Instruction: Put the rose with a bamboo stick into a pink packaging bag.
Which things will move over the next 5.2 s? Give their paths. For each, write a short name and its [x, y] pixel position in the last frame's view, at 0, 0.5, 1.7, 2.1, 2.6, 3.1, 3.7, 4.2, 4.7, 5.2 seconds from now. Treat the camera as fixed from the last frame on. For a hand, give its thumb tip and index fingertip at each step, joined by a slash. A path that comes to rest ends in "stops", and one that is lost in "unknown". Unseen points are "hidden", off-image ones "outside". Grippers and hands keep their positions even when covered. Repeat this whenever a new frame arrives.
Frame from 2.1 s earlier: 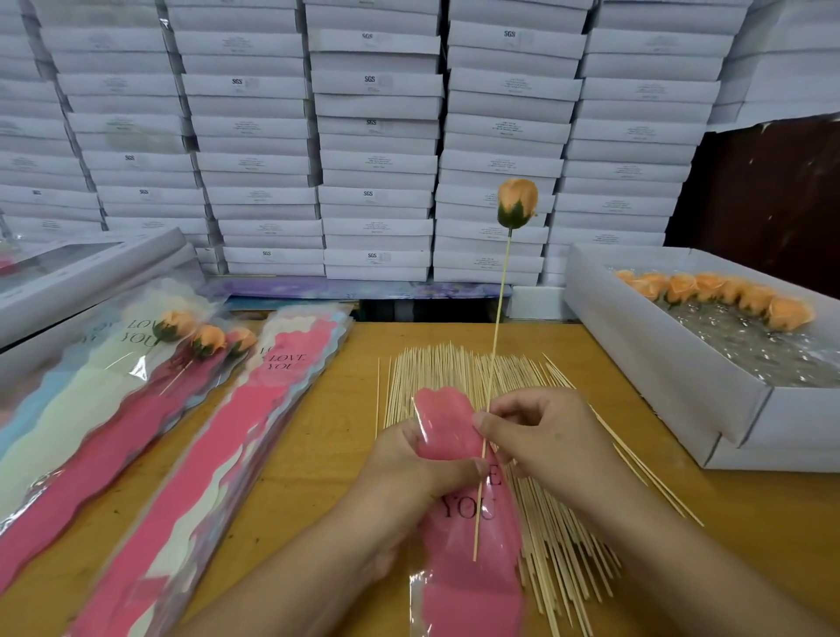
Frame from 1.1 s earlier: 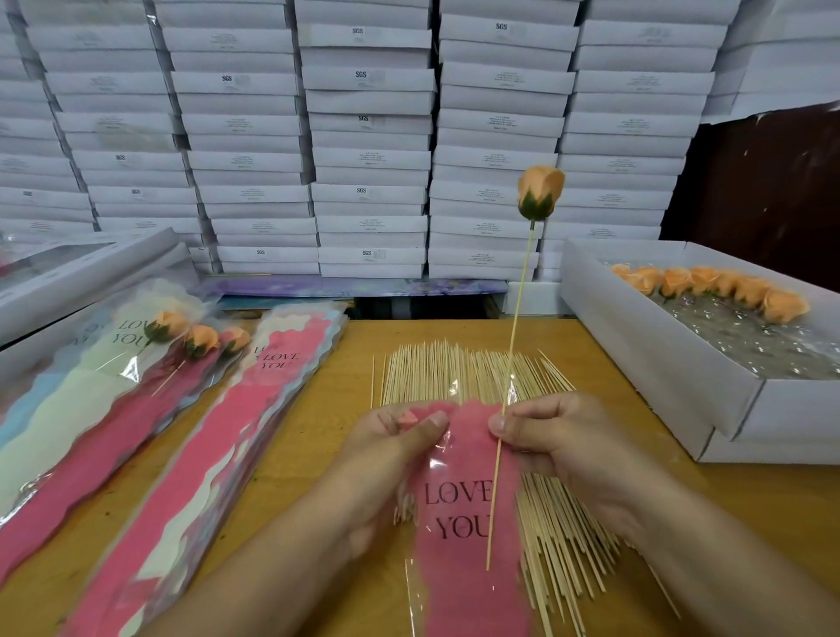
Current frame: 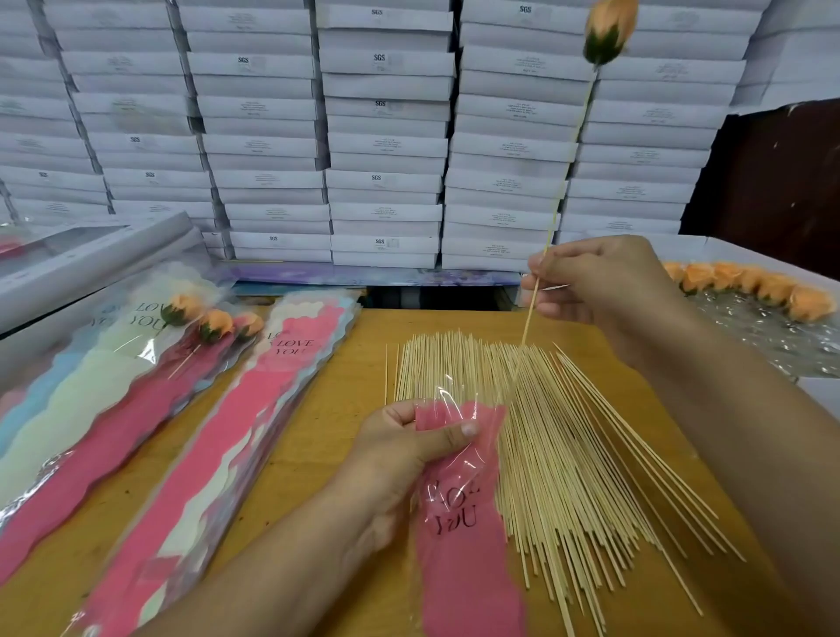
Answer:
orange rose on a bamboo stick: [609, 30] [579, 86] [510, 156] [510, 191] [515, 205] [491, 245] [493, 267] [467, 312] [461, 341] [447, 371]
pink LOVE YOU packaging bag: [467, 567] [464, 569] [484, 573] [471, 569] [484, 578] [477, 575] [482, 574] [473, 568] [470, 568] [463, 560]
left hand: [483, 443]/[466, 422] [481, 442]/[462, 422] [492, 443]/[482, 419] [484, 434]/[466, 398] [498, 458]/[488, 415] [489, 447]/[473, 405] [489, 456]/[487, 416] [482, 437]/[462, 396] [479, 428]/[470, 407] [462, 414]/[455, 399]
right hand: [529, 262]/[530, 266] [518, 293]/[517, 297] [480, 301]/[479, 305] [469, 338]/[467, 343] [490, 295]/[489, 303] [474, 334]/[472, 340] [478, 305]/[477, 313] [463, 338]/[465, 350] [472, 310]/[457, 314] [452, 343]/[443, 352]

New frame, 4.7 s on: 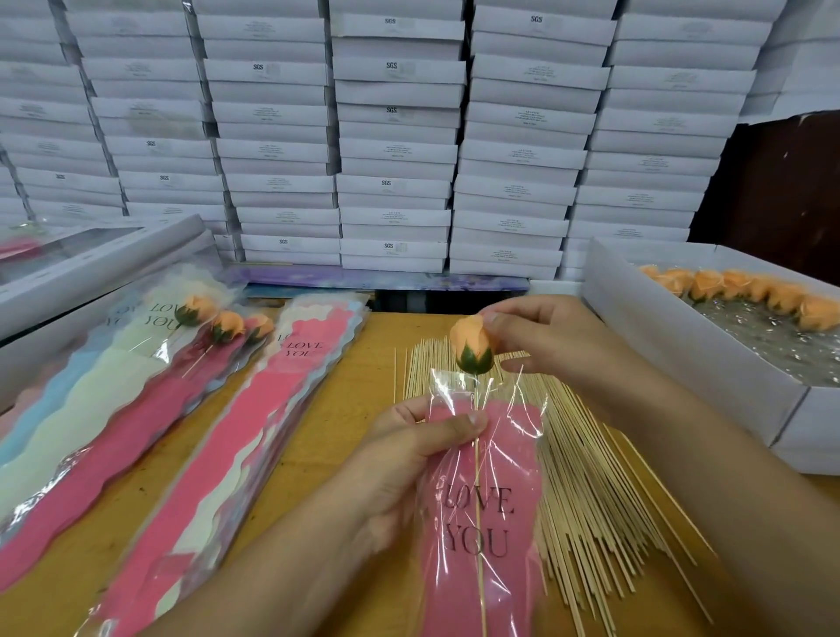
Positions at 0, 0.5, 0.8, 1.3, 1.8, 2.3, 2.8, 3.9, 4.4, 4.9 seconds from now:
orange rose on a bamboo stick: [472, 345] [458, 376] [460, 378] [459, 407] [458, 419] [449, 447] [437, 469] [538, 369] [494, 346] [502, 334]
pink LOVE YOU packaging bag: [480, 571] [473, 564] [467, 564] [459, 563] [461, 564] [459, 572] [448, 562] [521, 504] [514, 494] [518, 486]
left hand: [490, 432]/[481, 411] [474, 418]/[465, 403] [467, 413]/[456, 389] [463, 404]/[454, 393] [459, 405]/[450, 383] [457, 401]/[455, 387] [442, 385]/[438, 371] [526, 519]/[530, 512] [523, 488]/[521, 475] [523, 510]/[529, 486]
right hand: [483, 315]/[469, 319] [464, 348]/[455, 356] [469, 344]/[455, 367] [461, 344]/[452, 384] [457, 349]/[442, 356] [452, 399]/[432, 381] [468, 354]/[475, 325] [509, 416]/[506, 399] [493, 447]/[483, 429] [508, 411]/[494, 411]

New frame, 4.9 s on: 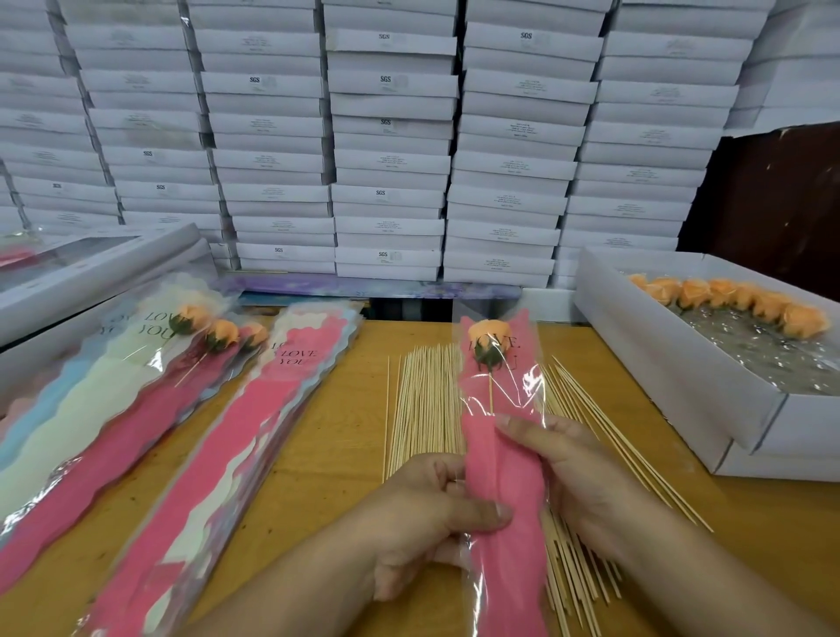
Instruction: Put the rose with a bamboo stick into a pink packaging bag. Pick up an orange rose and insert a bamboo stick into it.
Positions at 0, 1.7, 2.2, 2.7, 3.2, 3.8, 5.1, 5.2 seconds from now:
orange rose on a bamboo stick: [490, 343] hidden hidden [126, 310] stops
pink LOVE YOU packaging bag: [505, 493] hidden hidden [68, 393] stops
orange rose head: [656, 292] [656, 292] [656, 292] [656, 292] [649, 288] [642, 284] [551, 306] [504, 354]
right hand: [496, 419]/[484, 418] [527, 407]/[501, 412] [525, 407]/[499, 411] [520, 411]/[498, 414] [620, 274]/[598, 276] [633, 305]/[633, 291] [561, 293]/[552, 298] [511, 345]/[503, 350]

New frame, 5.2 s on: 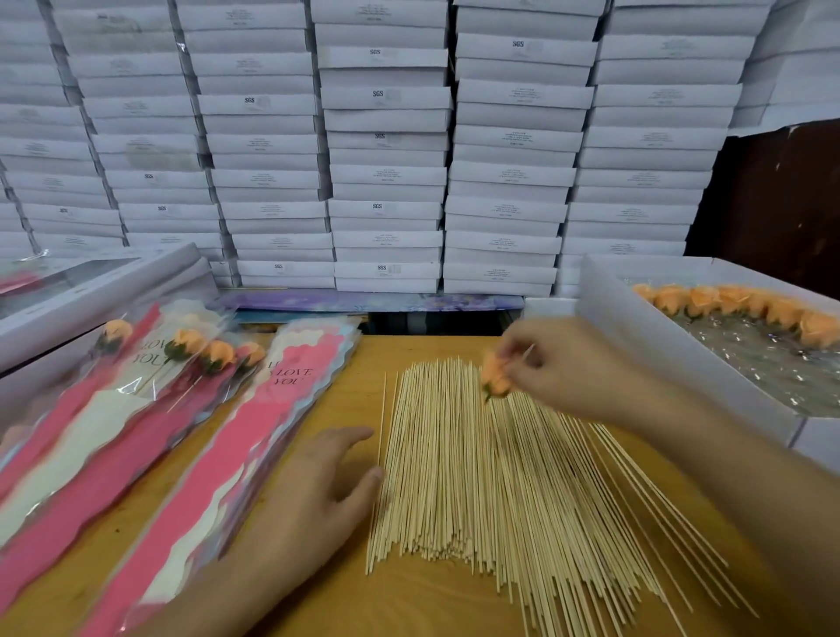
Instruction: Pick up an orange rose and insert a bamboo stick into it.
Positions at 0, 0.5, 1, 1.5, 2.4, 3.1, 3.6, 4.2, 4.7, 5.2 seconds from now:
orange rose head: [496, 374] [394, 480] [369, 460] [366, 458] [332, 361] [313, 369] stops
left hand: [387, 472]/[378, 425] [423, 510]/[421, 479] [388, 480]/[391, 464] [387, 476]/[391, 454] [347, 358]/[360, 367] [329, 361]/[339, 368] stops
right hand: [503, 365]/[493, 371] [394, 472]/[399, 468] [485, 470]/[527, 496] [506, 470]/[536, 495] [493, 455]/[489, 467] [511, 455]/[498, 457] [512, 454]/[498, 453] stops

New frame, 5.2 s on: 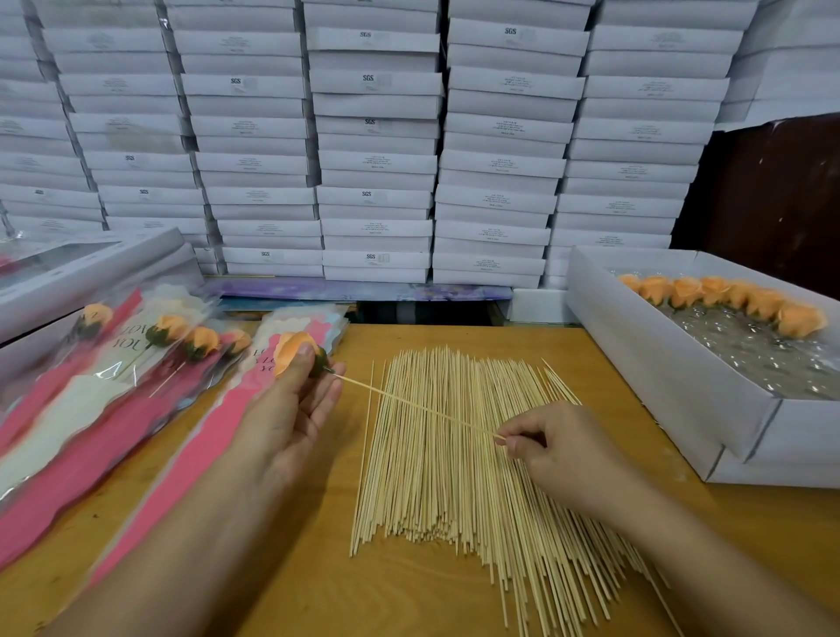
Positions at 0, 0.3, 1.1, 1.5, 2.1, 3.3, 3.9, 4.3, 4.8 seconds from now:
orange rose head: [299, 355] [300, 355] [299, 355] [300, 355] [304, 356] [308, 358] [309, 359] [320, 348] [412, 244]
thin bamboo stick: [480, 429] [481, 429] [481, 429] [482, 429] [479, 434] [484, 423] [486, 424] [468, 493] [484, 410]
left hand: [314, 347]/[328, 357] [314, 349]/[328, 358] [313, 348]/[327, 358] [315, 350]/[330, 360] [320, 352]/[332, 360] [324, 355]/[338, 363] [325, 353]/[341, 364] [334, 343]/[350, 360] [261, 382]/[252, 375]
right hand: [501, 437]/[486, 432] [504, 434]/[487, 434] [505, 434]/[488, 428] [505, 435]/[488, 429] [497, 439]/[479, 430] [486, 425]/[485, 431] [490, 423]/[485, 437] [469, 508]/[464, 511] [487, 451]/[474, 447]

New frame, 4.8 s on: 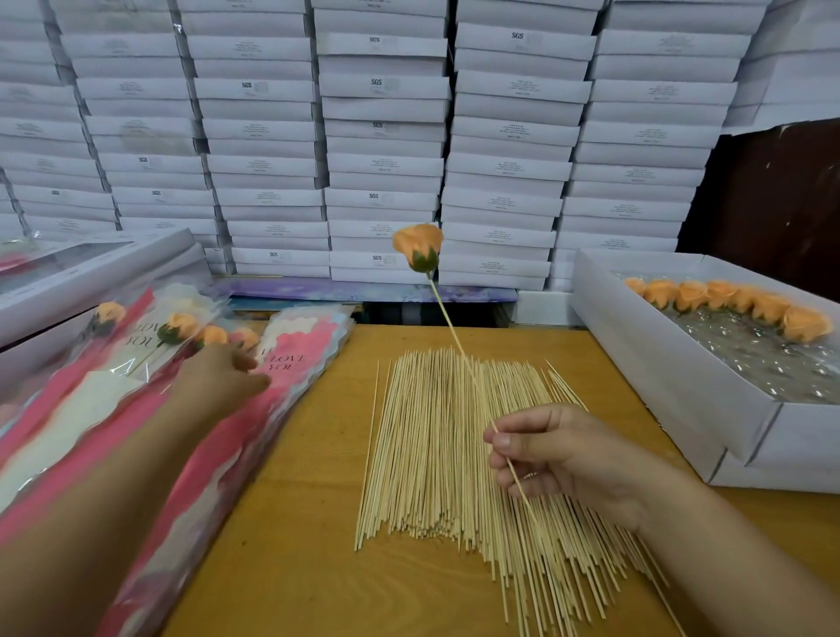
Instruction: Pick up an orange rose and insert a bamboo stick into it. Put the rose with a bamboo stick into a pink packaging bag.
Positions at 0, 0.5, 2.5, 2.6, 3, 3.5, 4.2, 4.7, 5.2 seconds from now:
orange rose head: [419, 247] [434, 238] hidden hidden [460, 237] [508, 221] [510, 228] [624, 67] [569, 95]
thin bamboo stick: [487, 410] [494, 403] hidden hidden [474, 442] [508, 411] [515, 407] [559, 231] [526, 278]
pink LOVE YOU packaging bag: [214, 449] [195, 450] hidden hidden [477, 551] [463, 572] [447, 578] [443, 592] [442, 595]
left hand: [269, 380]/[260, 373] [230, 411]/[202, 425] unknown

